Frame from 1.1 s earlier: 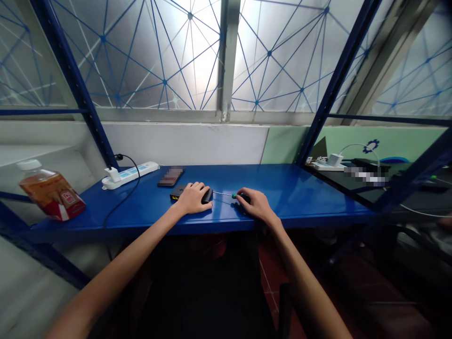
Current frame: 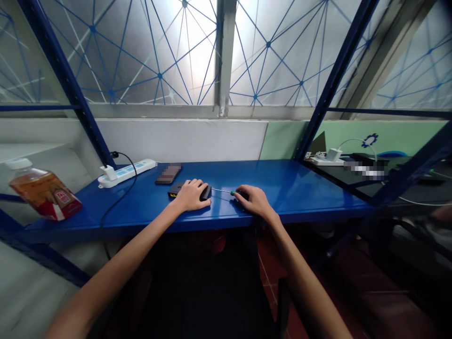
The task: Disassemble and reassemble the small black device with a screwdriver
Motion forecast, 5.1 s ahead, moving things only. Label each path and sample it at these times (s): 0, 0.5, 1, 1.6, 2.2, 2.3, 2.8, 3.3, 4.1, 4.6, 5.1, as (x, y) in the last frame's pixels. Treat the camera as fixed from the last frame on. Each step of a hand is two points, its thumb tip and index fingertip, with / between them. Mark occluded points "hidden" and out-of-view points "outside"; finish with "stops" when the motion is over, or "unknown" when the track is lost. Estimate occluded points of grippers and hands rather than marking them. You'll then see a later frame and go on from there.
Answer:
green and black screwdriver: (233, 193) (233, 194) (233, 194) (234, 193) (236, 190) (238, 188) (248, 180) (247, 180) (233, 199) stops
left hand: (211, 199)/(208, 188) (211, 199)/(208, 188) (213, 199)/(208, 188) (214, 196)/(211, 184) (217, 183)/(217, 181) (217, 181)/(219, 182) (226, 179)/(225, 180) (224, 175)/(222, 178) (206, 203)/(205, 184) stops
right hand: (235, 194)/(236, 194) (235, 196)/(237, 194) (235, 196)/(236, 194) (234, 196)/(237, 193) (236, 193)/(239, 192) (237, 192)/(240, 191) (247, 183)/(249, 185) (247, 183)/(248, 185) (231, 200)/(231, 202) (231, 201)/(231, 203) (230, 198)/(237, 208)

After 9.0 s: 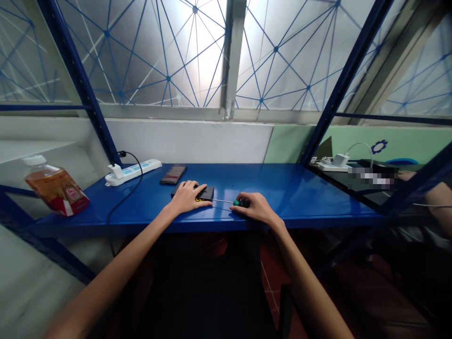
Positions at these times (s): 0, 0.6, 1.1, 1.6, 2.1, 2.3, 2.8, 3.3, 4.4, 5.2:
green and black screwdriver: (235, 202) (235, 204) (234, 203) (235, 202) (234, 203) (235, 202) (237, 202) (235, 201) (243, 194) (253, 192)
left hand: (211, 203)/(206, 185) (211, 203)/(206, 185) (211, 203)/(206, 185) (211, 203)/(206, 185) (211, 203)/(206, 185) (211, 203)/(206, 185) (211, 203)/(206, 185) (211, 198)/(210, 192) (212, 188)/(214, 187) (225, 183)/(227, 182)
right hand: (231, 206)/(237, 205) (233, 208)/(239, 205) (234, 203)/(237, 206) (233, 207)/(239, 202) (233, 202)/(239, 206) (233, 204)/(239, 205) (235, 206)/(240, 202) (233, 205)/(239, 203) (240, 198)/(246, 198) (251, 193)/(257, 197)

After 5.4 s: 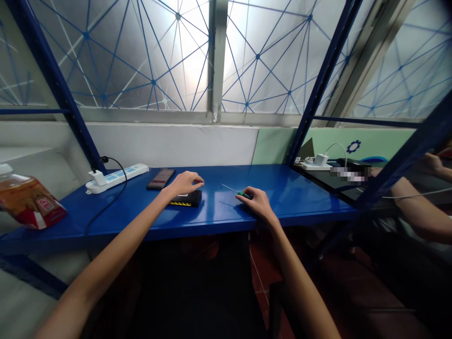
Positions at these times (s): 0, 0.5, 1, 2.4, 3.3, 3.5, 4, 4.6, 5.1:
green and black screwdriver: (239, 193) (238, 195) (237, 194) (227, 201) stops
left hand: (203, 184)/(204, 184) (186, 200)/(188, 194) (188, 190)/(187, 186) (196, 189)/(192, 196) (197, 191)/(189, 199) stops
right hand: (237, 195)/(243, 198) (236, 197)/(242, 198) (236, 197)/(241, 198) (225, 202)/(227, 203) stops

